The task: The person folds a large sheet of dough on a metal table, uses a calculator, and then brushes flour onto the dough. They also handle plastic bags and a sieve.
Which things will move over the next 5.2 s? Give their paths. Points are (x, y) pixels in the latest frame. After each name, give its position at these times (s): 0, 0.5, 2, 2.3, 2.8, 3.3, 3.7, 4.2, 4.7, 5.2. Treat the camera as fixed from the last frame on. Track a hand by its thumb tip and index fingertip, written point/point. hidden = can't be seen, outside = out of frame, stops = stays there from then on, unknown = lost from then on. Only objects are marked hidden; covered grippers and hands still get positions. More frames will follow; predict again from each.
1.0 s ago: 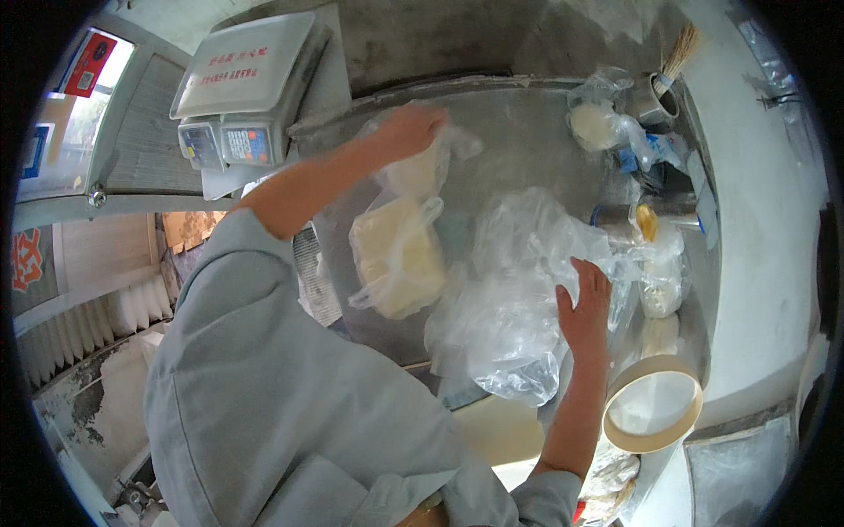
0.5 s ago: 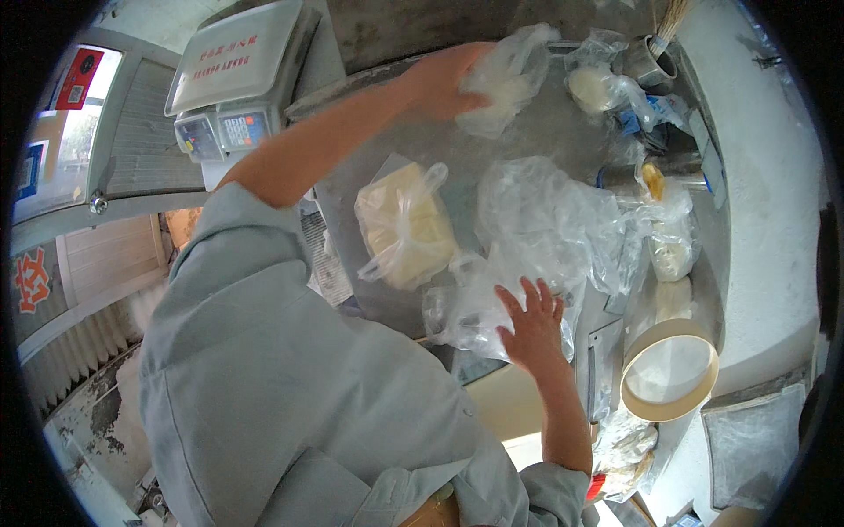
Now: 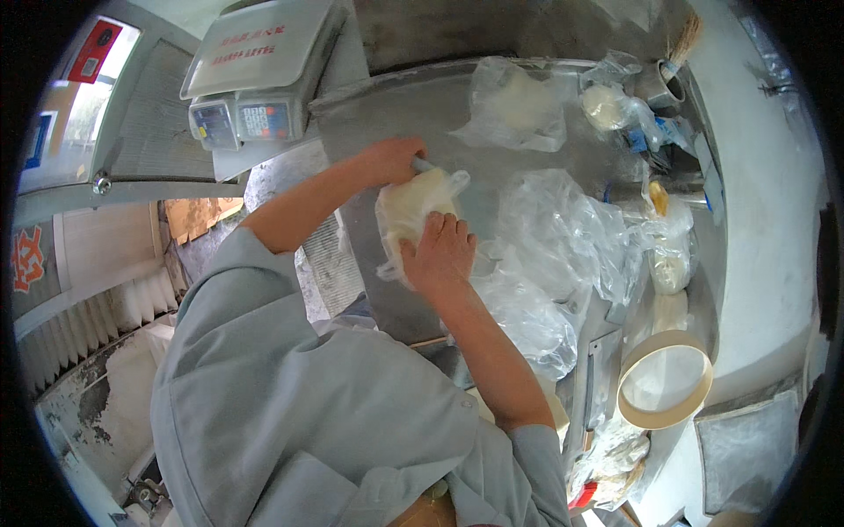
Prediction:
tied plastic bag of square dough wrappers: (418, 215) (431, 230) (196, 354) (202, 335) hidden hidden hidden hidden hidden hidden
metal dough scraper: (421, 166) (385, 217) (321, 434) (299, 419) (351, 442) hidden hidden hidden hidden hidden
left hand: (415, 175)/(420, 157) (386, 193)/(385, 183) (335, 449)/(338, 447) (320, 431)/(321, 428) (367, 427)/(369, 423) (512, 309)/(507, 285) outside outside outside outside
right hand: (416, 241)/(432, 224) (449, 246)/(450, 230) (189, 353)/(189, 355) (195, 335)/(196, 335) (239, 368)/(241, 365) (284, 416)/(283, 412) outside outside unknown

